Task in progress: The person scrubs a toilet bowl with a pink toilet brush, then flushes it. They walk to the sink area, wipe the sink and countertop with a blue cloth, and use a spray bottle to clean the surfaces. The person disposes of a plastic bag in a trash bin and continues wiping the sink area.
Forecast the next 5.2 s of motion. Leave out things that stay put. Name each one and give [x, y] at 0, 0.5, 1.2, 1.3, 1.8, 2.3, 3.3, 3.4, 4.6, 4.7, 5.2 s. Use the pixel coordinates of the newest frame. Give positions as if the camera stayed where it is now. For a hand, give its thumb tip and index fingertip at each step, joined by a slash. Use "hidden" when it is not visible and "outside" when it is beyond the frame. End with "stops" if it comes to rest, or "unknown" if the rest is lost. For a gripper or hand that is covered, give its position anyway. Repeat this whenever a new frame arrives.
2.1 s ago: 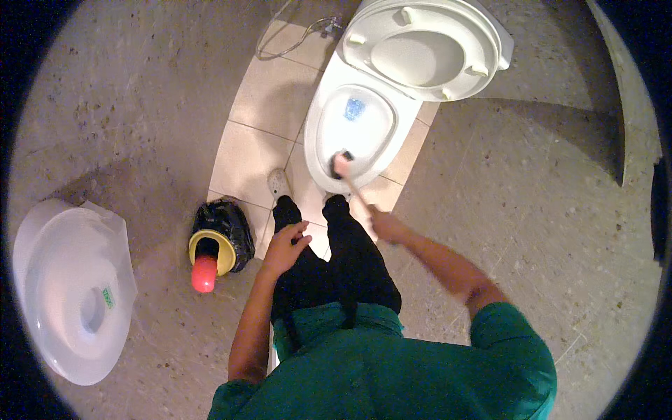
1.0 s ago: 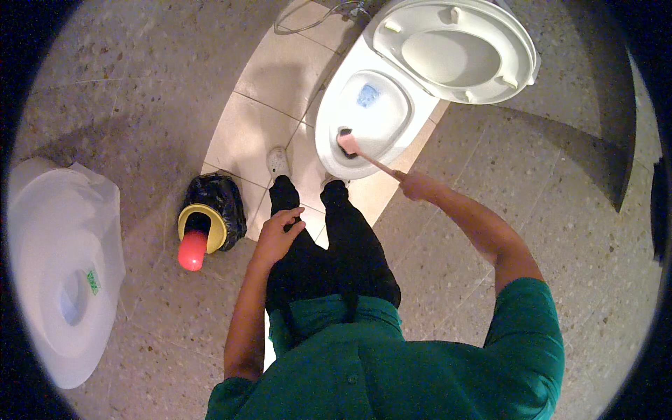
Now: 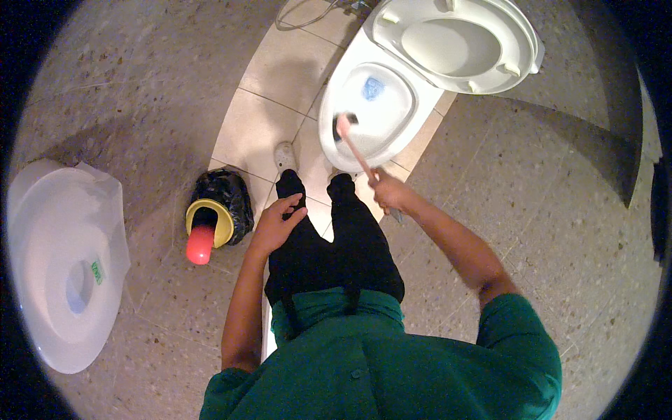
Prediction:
pink toilet brush: [360, 159] [372, 121] [364, 154] [403, 152] [395, 166] [398, 177] [370, 152] [368, 156] [344, 284] [325, 307] [278, 375]
left hand: [305, 211]/[299, 196] [313, 210]/[309, 196] [269, 92]/[263, 90] outside outside outside [505, 19]/[509, 8] [505, 20]/[510, 9] [287, 155]/[281, 140] [294, 196]/[288, 182] [351, 304]/[351, 292]
right hand: [378, 182]/[375, 176] [361, 142]/[361, 146] [378, 191]/[380, 176] [408, 184]/[407, 176] [395, 202]/[394, 193] [405, 222]/[397, 214] [356, 206]/[368, 189] [356, 205]/[369, 188] [315, 307]/[329, 300] [299, 319]/[309, 314] [269, 369]/[269, 368]

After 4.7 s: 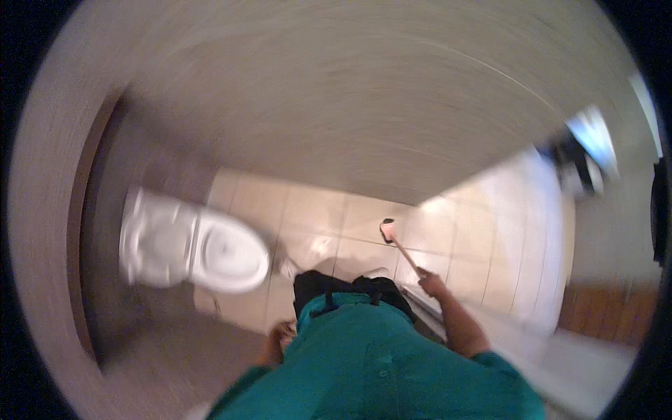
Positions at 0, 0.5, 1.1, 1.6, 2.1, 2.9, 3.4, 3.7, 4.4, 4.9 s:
pink toilet brush: [403, 252] [526, 280] [515, 264] [529, 168] [486, 116] [364, 67] [318, 56] [300, 64] [321, 54] [301, 49]
left hand: [283, 304]/[282, 306] [388, 227]/[381, 227] [488, 211]/[481, 212] [471, 225]/[469, 228] [475, 220]/[470, 221] [474, 161]/[472, 165] [402, 121]/[405, 129] [365, 88]/[372, 103] [354, 86]/[361, 104] [357, 93]/[369, 105]
right hand: [418, 280]/[416, 267] [509, 298]/[515, 293] [506, 285]/[510, 280] [540, 194]/[535, 183] [510, 128]/[499, 123] [392, 67]/[383, 67] [334, 51]/[331, 54] [313, 58]/[312, 61] [331, 38]/[328, 42] [323, 34]/[318, 39]

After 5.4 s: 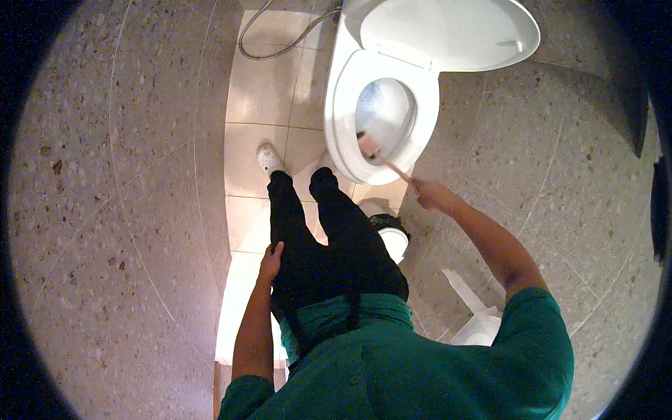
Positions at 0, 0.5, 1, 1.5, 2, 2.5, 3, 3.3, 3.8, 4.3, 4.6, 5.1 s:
pink toilet brush: [391, 166] [415, 127] [410, 149] [401, 165] [427, 149] [433, 142] [439, 170] [414, 168] [380, 156] [382, 152] [384, 133] [382, 142]
left hand: [281, 240]/[274, 244] [281, 240]/[275, 243] [282, 241]/[276, 243] [282, 240]/[276, 243] [282, 239]/[275, 241] [282, 240]/[275, 242] [283, 239]/[276, 241] [283, 238]/[275, 240] [284, 239]/[274, 240] [275, 206]/[261, 197] outside outside
right hand: [431, 183]/[421, 167] [442, 174]/[433, 158] [447, 175]/[436, 160] [451, 175]/[439, 165] [478, 185]/[465, 165] [479, 195]/[464, 173] [496, 208]/[483, 191] [472, 206]/[457, 189] [399, 183]/[395, 171] [402, 182]/[401, 166] [400, 172]/[394, 162] [386, 185]/[383, 172]

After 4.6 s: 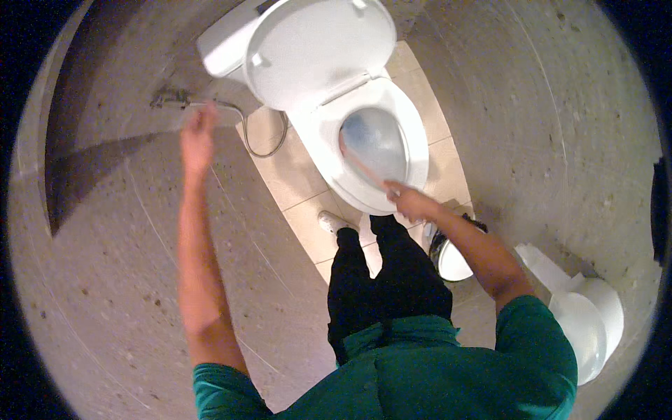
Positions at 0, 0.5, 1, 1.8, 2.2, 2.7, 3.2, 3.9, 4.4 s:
pink toilet brush: [364, 168] [372, 175] [387, 145] [384, 210] [376, 215] [384, 223] [392, 227] [376, 373] [341, 387]
left hand: [212, 113]/[211, 111] [246, 13]/[243, 10] [268, 14]/[242, 12] [275, 8]/[259, 0] [180, 148]/[176, 158] [224, 195]/[221, 203] [399, 173]/[389, 168] [422, 372]/[421, 363] outside
right hand: [398, 193]/[394, 184] [398, 209]/[393, 197] [398, 169]/[393, 177] [370, 229]/[370, 225] [365, 264]/[373, 240] [370, 271]/[379, 247] [371, 280]/[384, 263] [365, 373]/[365, 368] [336, 385]/[335, 385]

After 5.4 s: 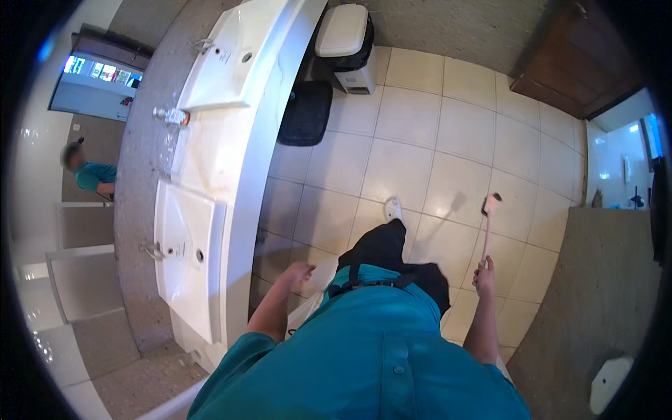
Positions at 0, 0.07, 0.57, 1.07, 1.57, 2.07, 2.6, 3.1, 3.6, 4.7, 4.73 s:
pink toilet brush: [488, 228] [488, 226] [489, 198] [477, 173] [468, 184] [470, 182] [477, 186] [476, 186] [476, 184] [478, 177] [477, 177]
left hand: [307, 274]/[308, 276] [318, 254]/[317, 255] [338, 83]/[336, 89] [293, 89]/[291, 98] [264, 85]/[258, 96] [263, 83]/[258, 91] [260, 88]/[256, 94] [255, 91]/[251, 96] [263, 92]/[261, 101] stops
right hand: [481, 262]/[486, 256] [481, 259]/[487, 254] [484, 227]/[490, 225] [475, 196]/[481, 197] [461, 196]/[467, 203] [466, 197]/[470, 203] [473, 200]/[478, 205] [474, 200]/[477, 207] [474, 197]/[478, 204] [475, 194]/[480, 200] [475, 193]/[480, 199]

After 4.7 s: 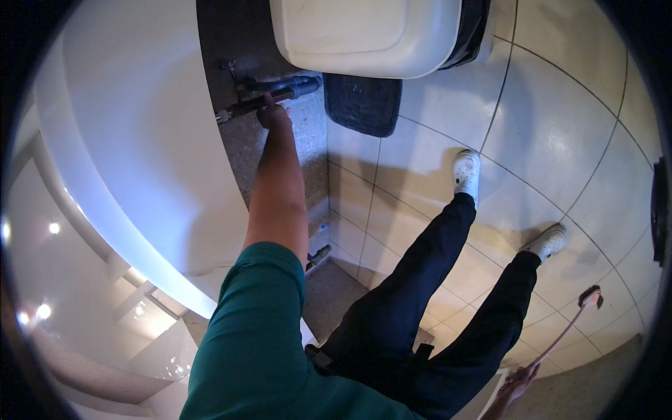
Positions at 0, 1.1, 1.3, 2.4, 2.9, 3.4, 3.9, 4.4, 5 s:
pink toilet brush: [568, 327] [567, 320] [566, 323] [552, 365] [550, 399] hidden hidden hidden hidden
left hand: [267, 94]/[267, 103] [265, 90]/[264, 99] [266, 89]/[268, 101] [423, 242]/[425, 233] [363, 217]/[356, 182] [625, 306]/[621, 294] unknown
right hand: [532, 366]/[539, 362] [532, 365]/[537, 361] [533, 364]/[538, 360] [507, 396]/[523, 389] [509, 414]/[523, 406] unknown

